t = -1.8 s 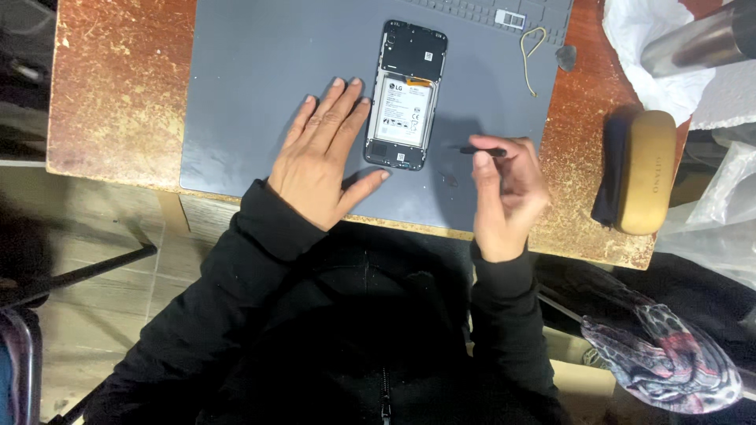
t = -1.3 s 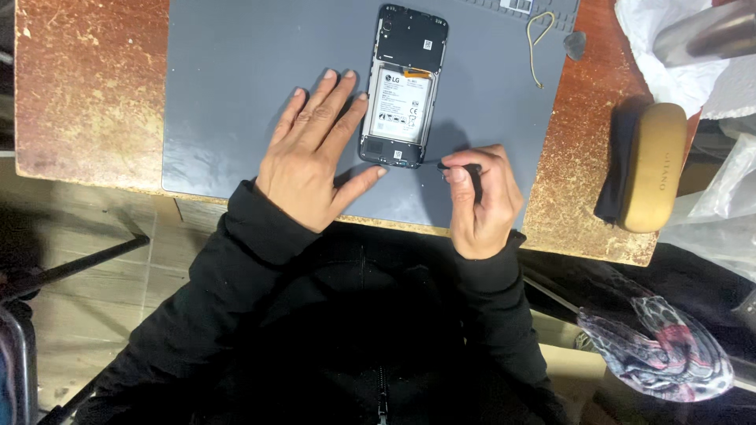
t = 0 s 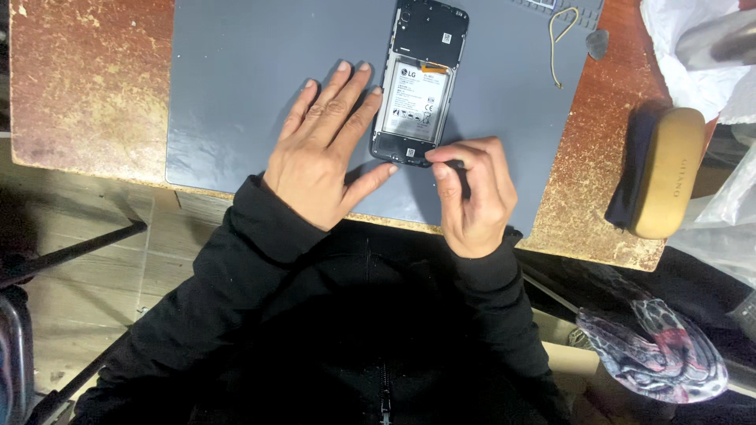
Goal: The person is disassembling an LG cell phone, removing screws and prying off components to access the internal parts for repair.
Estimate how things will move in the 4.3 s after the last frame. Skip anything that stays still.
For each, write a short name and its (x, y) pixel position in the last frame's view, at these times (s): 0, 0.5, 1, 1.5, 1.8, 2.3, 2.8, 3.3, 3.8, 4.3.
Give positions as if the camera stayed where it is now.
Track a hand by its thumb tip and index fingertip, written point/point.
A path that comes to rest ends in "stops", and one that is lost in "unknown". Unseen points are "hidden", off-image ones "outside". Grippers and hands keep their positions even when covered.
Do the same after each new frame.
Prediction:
small black precision screwdriver: (450, 164) (484, 117) (471, 140) (553, 69) outside outside outside outside outside outside
left hand: (399, 162)/(379, 92) (397, 165)/(380, 92) (393, 174)/(381, 108) (408, 104)/(410, 46) outside outside outside outside outside outside
right hand: (446, 161)/(438, 153) (488, 122)/(480, 106) (473, 146)/(460, 130) (571, 64)/(543, 55) outside outside outside outside outside outside

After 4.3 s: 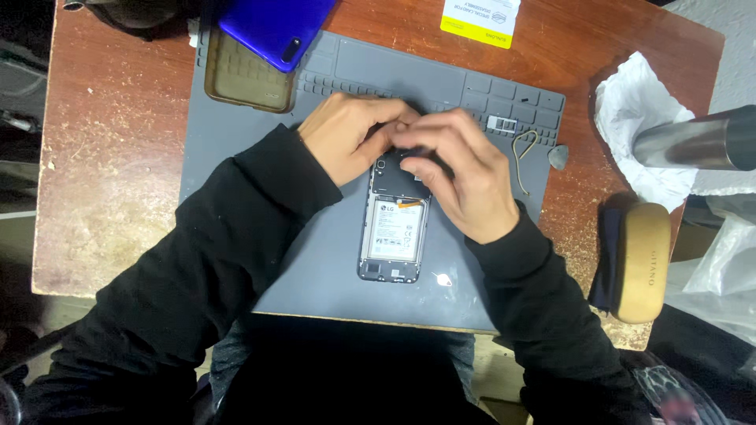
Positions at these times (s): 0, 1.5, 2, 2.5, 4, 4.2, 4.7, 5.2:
left hand: (406, 121)/(413, 133) (403, 142)/(400, 142) (396, 148)/(404, 139) (394, 147)/(404, 140) (396, 152)/(399, 143) (395, 151)/(397, 146) (390, 141)/(407, 136) (391, 143)/(403, 137)
right hand: (415, 143)/(397, 132) (421, 143)/(411, 110) (417, 144)/(403, 127) (414, 146)/(408, 132) (417, 144)/(406, 126) (416, 146)/(408, 121) (420, 154)/(414, 133) (412, 155)/(406, 139)

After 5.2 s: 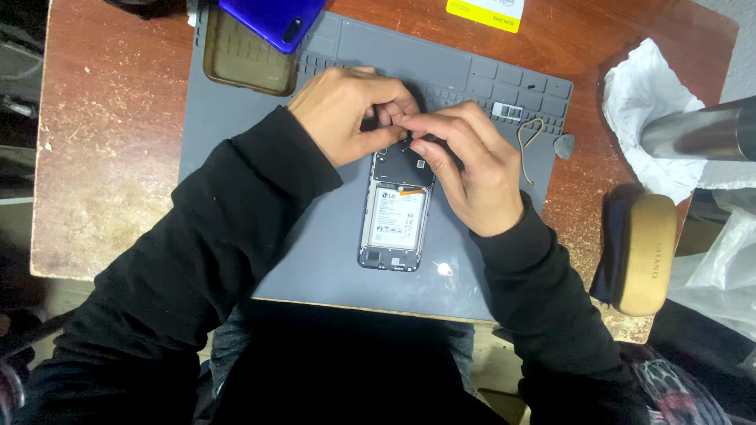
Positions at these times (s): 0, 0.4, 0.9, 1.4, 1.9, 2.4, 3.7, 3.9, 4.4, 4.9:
small black precision screwdriver: (422, 137) (423, 139) (422, 139) (425, 134) (424, 141) (421, 150) (468, 132) (468, 133) (466, 133) (463, 137)
right hand: (417, 138)/(410, 122) (415, 140)/(416, 121) (424, 141)/(403, 121) (431, 138)/(415, 113) (420, 147)/(412, 128) (412, 153)/(401, 138) (470, 122)/(454, 120) (466, 124)/(451, 122) (457, 130)/(452, 115) (449, 138)/(462, 128)

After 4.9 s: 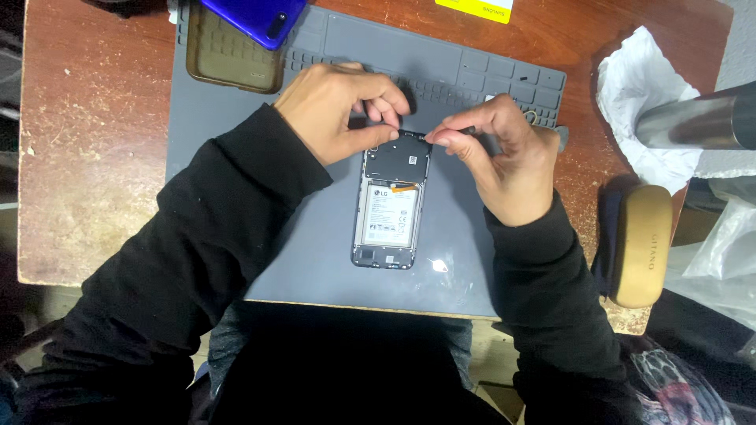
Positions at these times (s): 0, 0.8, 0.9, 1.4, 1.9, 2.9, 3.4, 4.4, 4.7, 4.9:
right hand: (440, 134)/(453, 124) (438, 132)/(449, 127) (437, 132)/(448, 127) (427, 146)/(428, 128) (440, 132)/(429, 122) (442, 131)/(430, 106) (451, 130)/(437, 102) (439, 133)/(427, 121) (453, 130)/(448, 86) (451, 129)/(434, 116)

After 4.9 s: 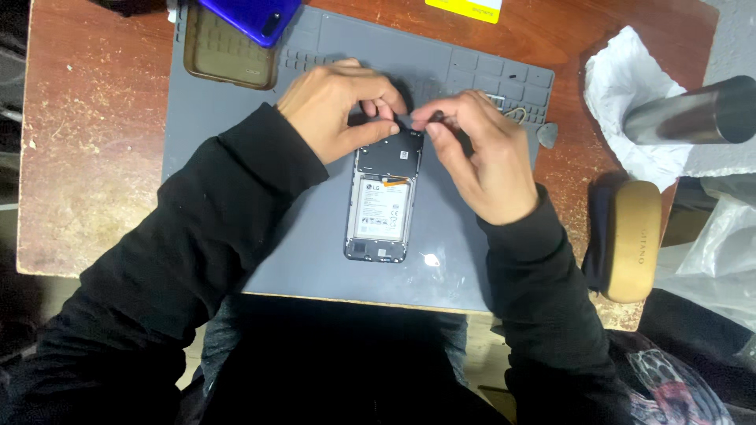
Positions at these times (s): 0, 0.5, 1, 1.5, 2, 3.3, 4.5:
small black precision screwdriver: (433, 119) (446, 134) (463, 124) (483, 114) (485, 115) (456, 130) (455, 138)
left hand: (393, 123)/(397, 117) (418, 134)/(407, 129) (421, 120)/(408, 124) (414, 111)/(403, 127) (422, 119)/(406, 126) (337, 88)/(336, 97) (402, 133)/(396, 124)
right hand: (438, 120)/(423, 107) (437, 132)/(433, 128) (459, 120)/(457, 99) (483, 106)/(478, 96) (483, 110)/(479, 101) (453, 122)/(449, 113) (442, 129)/(442, 124)

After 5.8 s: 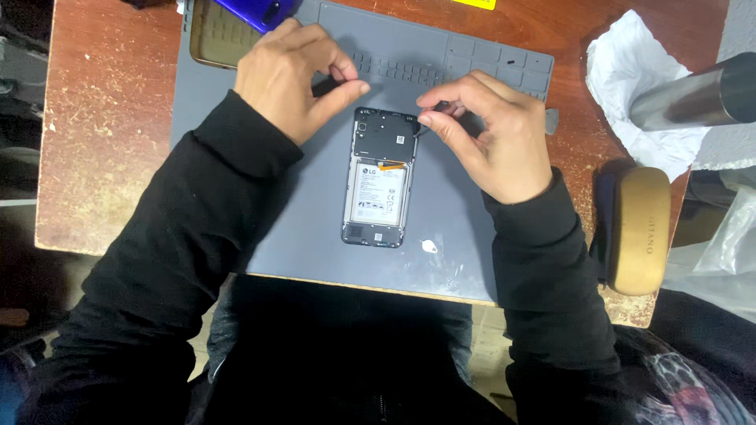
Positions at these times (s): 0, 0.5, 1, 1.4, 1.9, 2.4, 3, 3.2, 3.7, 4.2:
small black precision screwdriver: (438, 117) (435, 117) (434, 117) (433, 114) (430, 114) (428, 113) (420, 118) (422, 118) (418, 121) (425, 118)
left hand: (369, 82)/(343, 82) (391, 112)/(379, 107) (388, 109)/(376, 111) stops
right hand: (421, 110)/(424, 108) (418, 111)/(423, 108) (416, 115)/(421, 112) (416, 115)/(422, 109) (414, 117)/(414, 110) (417, 120)/(421, 107) (414, 123)/(403, 124) (412, 121)/(401, 114) (406, 128)/(397, 111) (418, 118)/(411, 91)

